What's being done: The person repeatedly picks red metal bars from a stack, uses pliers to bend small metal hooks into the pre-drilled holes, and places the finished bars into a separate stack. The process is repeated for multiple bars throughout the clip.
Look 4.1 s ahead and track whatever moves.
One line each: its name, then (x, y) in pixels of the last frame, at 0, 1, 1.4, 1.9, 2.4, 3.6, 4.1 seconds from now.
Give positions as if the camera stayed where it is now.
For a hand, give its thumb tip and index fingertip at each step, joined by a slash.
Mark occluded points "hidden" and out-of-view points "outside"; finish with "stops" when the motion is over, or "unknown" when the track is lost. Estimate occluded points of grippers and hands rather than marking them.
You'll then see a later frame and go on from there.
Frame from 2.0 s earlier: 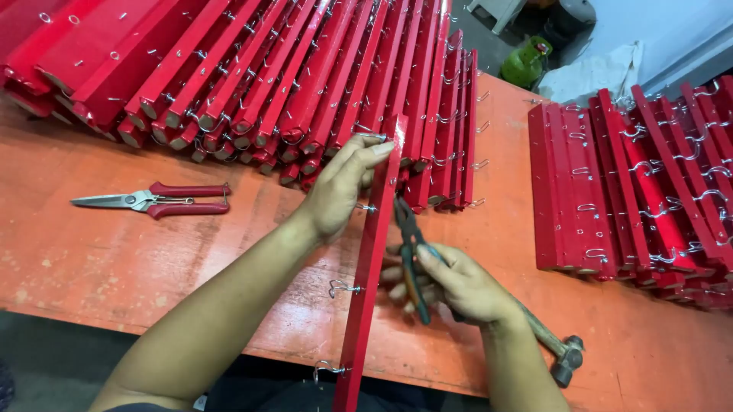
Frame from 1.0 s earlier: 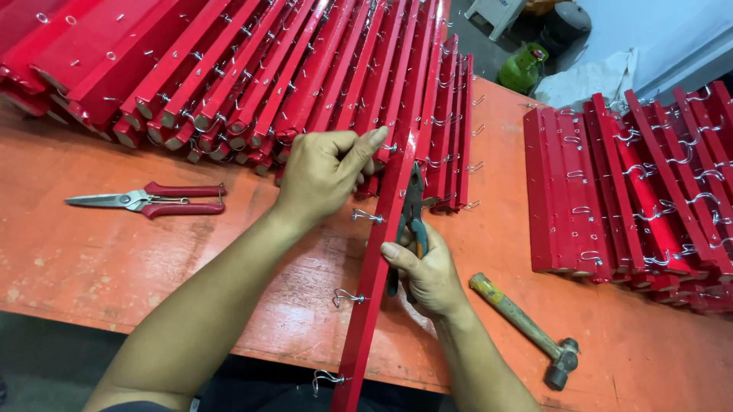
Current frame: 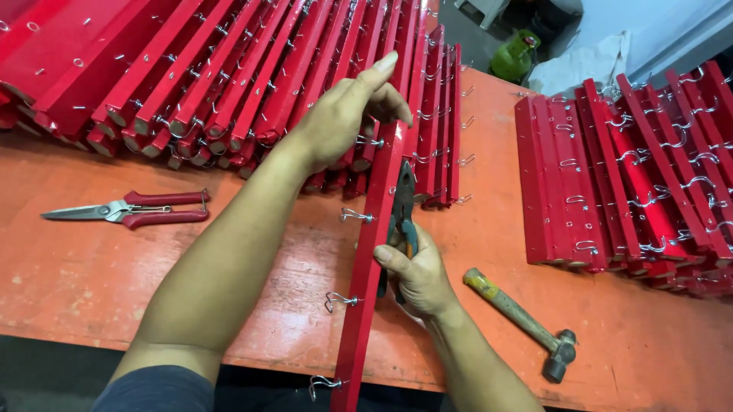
pliers with teal and orange handles: (403, 222) (435, 213) (435, 197) (426, 207) (395, 229) (453, 216) (541, 159)
red bar with metal hooks: (362, 301) (343, 306) (346, 314) (343, 313) (347, 314) (393, 282) (417, 82)
left hand: (389, 57)/(409, 133) (388, 71)/(391, 127) (394, 91)/(395, 136) (386, 95)/(390, 136) (392, 90)/(398, 134) (425, 107)/(437, 114) (411, 130)/(417, 123)
right hand: (377, 248)/(377, 231) (437, 215)/(414, 215) (446, 194)/(425, 205) (425, 184)/(425, 229) (378, 215)/(370, 243) (431, 220)/(434, 200) (504, 177)/(520, 173)

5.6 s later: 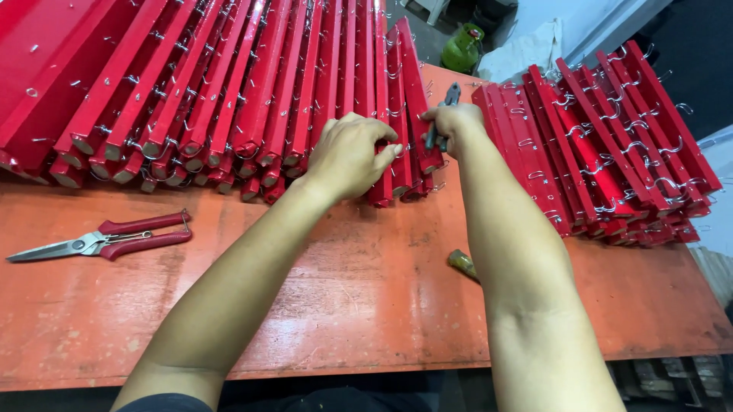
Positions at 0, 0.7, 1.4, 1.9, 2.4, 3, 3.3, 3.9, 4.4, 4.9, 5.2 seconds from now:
pliers with teal and orange handles: (443, 114) (461, 134) (647, 175) (644, 160) (629, 136) (638, 133) (646, 151) (614, 169) (510, 156) (436, 179) (418, 192)
red bar with metal hooks: (415, 97) (428, 122) (428, 122) (428, 122) (428, 122) (428, 122) hidden hidden hidden hidden hidden
red bar with metal hooks: (601, 133) (601, 133) (601, 133) (601, 133) (619, 117) (618, 103) (591, 93) (469, 163) (415, 194) (382, 267) (367, 284)
left hand: (393, 151)/(397, 141) (409, 151)/(414, 142) (583, 183)/(581, 175) (577, 187)/(557, 177) (588, 191)/(577, 179) (589, 167)/(588, 149) (569, 132)/(596, 95) (470, 164)/(467, 160) (414, 223)/(402, 209) (383, 157)/(371, 146) (373, 154)/(370, 132)
right hand: (425, 114)/(434, 121) (450, 143)/(450, 149) (627, 202)/(656, 193) (619, 184)/(651, 176) (643, 154)/(639, 152) (656, 151)/(662, 139) (655, 173)/(669, 151) (607, 157)/(613, 156) (474, 141)/(483, 153) (399, 186)/(408, 183) (373, 206)/(385, 194)

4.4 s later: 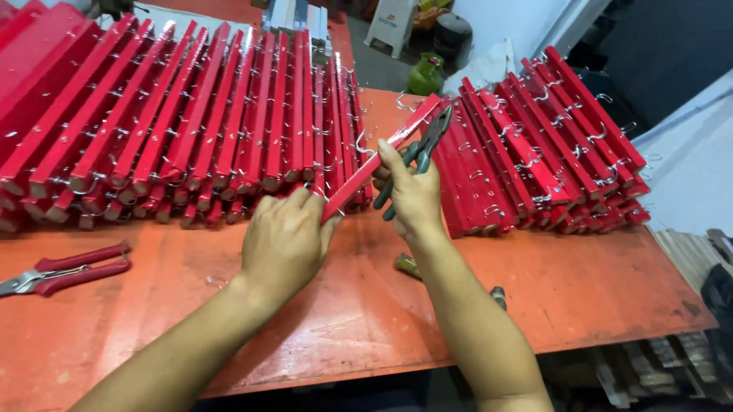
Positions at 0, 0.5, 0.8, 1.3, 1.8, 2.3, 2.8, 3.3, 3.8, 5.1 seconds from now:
pliers with teal and orange handles: (418, 154) (356, 184) (331, 195) (325, 212) (309, 220) (308, 231) (343, 209) (323, 215) (308, 230) (320, 211)
red bar with metal hooks: (340, 200) (318, 274) (294, 289) (293, 308) (276, 313) (272, 326) (254, 338) (247, 345) (243, 335) (289, 271)
left hand: (332, 225)/(319, 213) (280, 163)/(276, 157) (280, 164)/(279, 146) (260, 147)/(271, 132) (262, 111)/(307, 155) (254, 113)/(293, 168) (252, 139)/(271, 182) (248, 148)/(264, 185) (232, 139)/(249, 178) (265, 208)/(264, 192)
right hand: (381, 145)/(397, 156) (320, 193)/(333, 191) (287, 212)/(303, 201) (292, 233)/(298, 219) (275, 238)/(282, 229) (282, 252)/(287, 238) (347, 214)/(336, 224) (324, 214)/(315, 229) (302, 207)/(304, 251) (296, 225)/(303, 221)

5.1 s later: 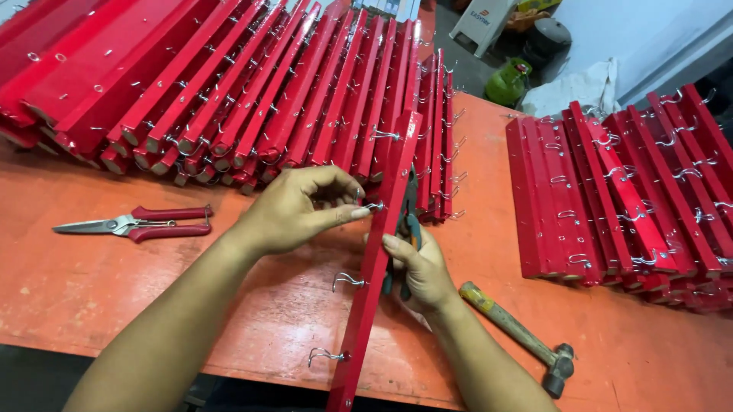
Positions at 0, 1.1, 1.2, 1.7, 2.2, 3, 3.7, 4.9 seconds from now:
pliers with teal and orange handles: (408, 225) (374, 240) (374, 240) (417, 247) (416, 268) (362, 287) (359, 288) (384, 216)
red bar with metal hooks: (369, 284) (339, 306) (338, 307) (332, 311) (342, 314) (320, 297) (331, 290) (359, 218)
left hand: (361, 215)/(362, 196) (328, 143)/(371, 154) (345, 153)/(379, 158) (357, 180)/(370, 177) (371, 191)/(380, 182) (339, 169)/(337, 178) (294, 138)/(346, 157) (310, 169)/(363, 158)
right hand: (381, 235)/(387, 231) (347, 265)/(351, 252) (349, 273)/(350, 255) (417, 250)/(401, 263) (423, 267)/(402, 280) (373, 259)/(358, 314) (331, 317)/(339, 299) (344, 244)/(361, 226)

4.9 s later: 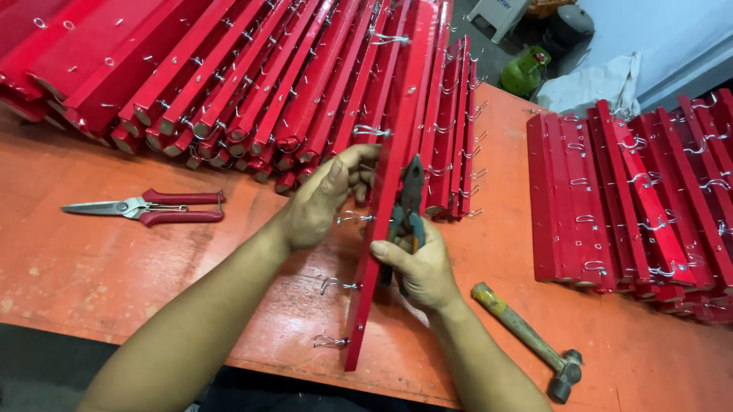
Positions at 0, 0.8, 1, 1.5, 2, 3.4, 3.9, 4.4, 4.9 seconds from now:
pliers with teal and orange handles: (408, 215) (407, 218) (410, 219) (408, 219) (442, 274) (395, 281) (391, 269) (396, 218) (469, 233)
red bar with metal hooks: (383, 217) (377, 222) (378, 224) (374, 223) (374, 223) (366, 217) (361, 210) (347, 184) (402, 195)
left hand: (338, 165)/(389, 154) (381, 188)/(401, 137) (350, 163)/(395, 139) (402, 170)/(415, 135) (417, 180)/(434, 133) (390, 177)/(415, 144) (364, 142)/(400, 134) (325, 115)/(337, 105) (368, 153)/(364, 150)
right hand: (364, 242)/(382, 224) (364, 251)/(379, 229) (364, 252)/(380, 230) (364, 252)/(378, 230) (449, 281)/(424, 283) (403, 263)/(395, 308) (391, 268)/(366, 268) (382, 243)/(374, 217) (486, 249)/(458, 219)

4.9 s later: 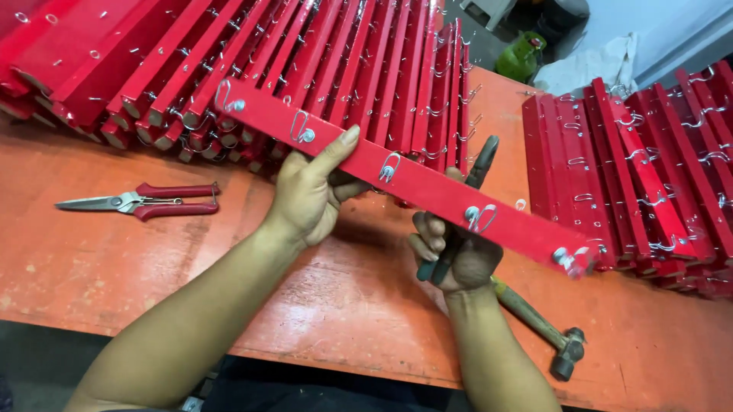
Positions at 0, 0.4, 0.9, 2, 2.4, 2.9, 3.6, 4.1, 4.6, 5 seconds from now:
pliers with teal and orange handles: (460, 208) (471, 198) (431, 239) (384, 226) (385, 238) (373, 231) (420, 245) (413, 242) (359, 275) (374, 261)
red bar with metal hooks: (392, 174) (425, 189) (404, 220) (353, 280) (348, 288) (339, 289) (329, 292) (327, 292) (313, 288) (320, 283)
left hand: (355, 133)/(352, 132) (382, 184)/(380, 181) (394, 397)/(418, 398) (371, 233)/(377, 182) (378, 232)/(368, 187) (367, 241)/(363, 200) (360, 248)/(359, 203) (359, 246)/(364, 195) (338, 237)/(335, 198) (345, 216)/(344, 192)
right hand: (477, 224)/(448, 195) (481, 207)/(457, 189) (451, 197)/(415, 193) (351, 261)/(352, 234) (346, 269)/(343, 236) (330, 279)/(330, 242) (434, 260)/(427, 271) (428, 254)/(426, 271) (372, 251)/(367, 309) (378, 265)/(354, 266)

